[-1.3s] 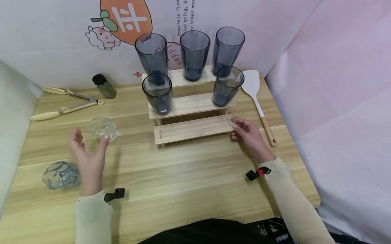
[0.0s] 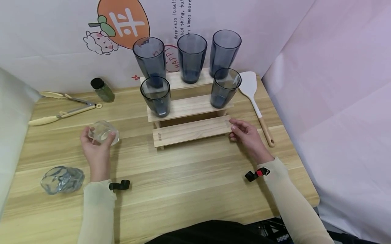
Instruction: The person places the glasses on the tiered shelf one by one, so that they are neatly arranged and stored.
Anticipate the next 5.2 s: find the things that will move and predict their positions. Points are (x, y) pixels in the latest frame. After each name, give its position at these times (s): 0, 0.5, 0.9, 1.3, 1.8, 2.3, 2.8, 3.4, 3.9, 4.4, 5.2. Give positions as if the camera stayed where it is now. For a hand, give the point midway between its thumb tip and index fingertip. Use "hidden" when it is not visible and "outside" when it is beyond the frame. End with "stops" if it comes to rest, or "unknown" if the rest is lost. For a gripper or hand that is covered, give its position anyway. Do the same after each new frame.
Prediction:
small clear faceted glass: (103, 134) (107, 135) (109, 136) (110, 136) (133, 143) (191, 128) (219, 121) (221, 124) (222, 123) stops
left hand: (105, 130) (109, 131) (112, 132) (114, 133) (140, 139) (199, 127) (226, 119) (226, 124) (224, 124) (215, 126) (76, 165)

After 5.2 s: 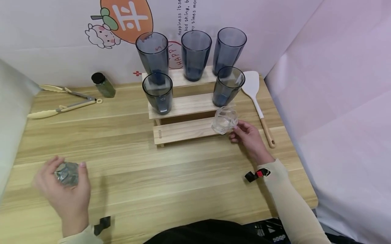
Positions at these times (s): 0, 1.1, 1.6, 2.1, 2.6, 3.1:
blue-gray faceted glass: (65, 175) (65, 169) (66, 169) (68, 170) (99, 145) (154, 129)
left hand: (75, 161) (63, 164) (68, 164) (71, 166) (104, 142) (162, 126)

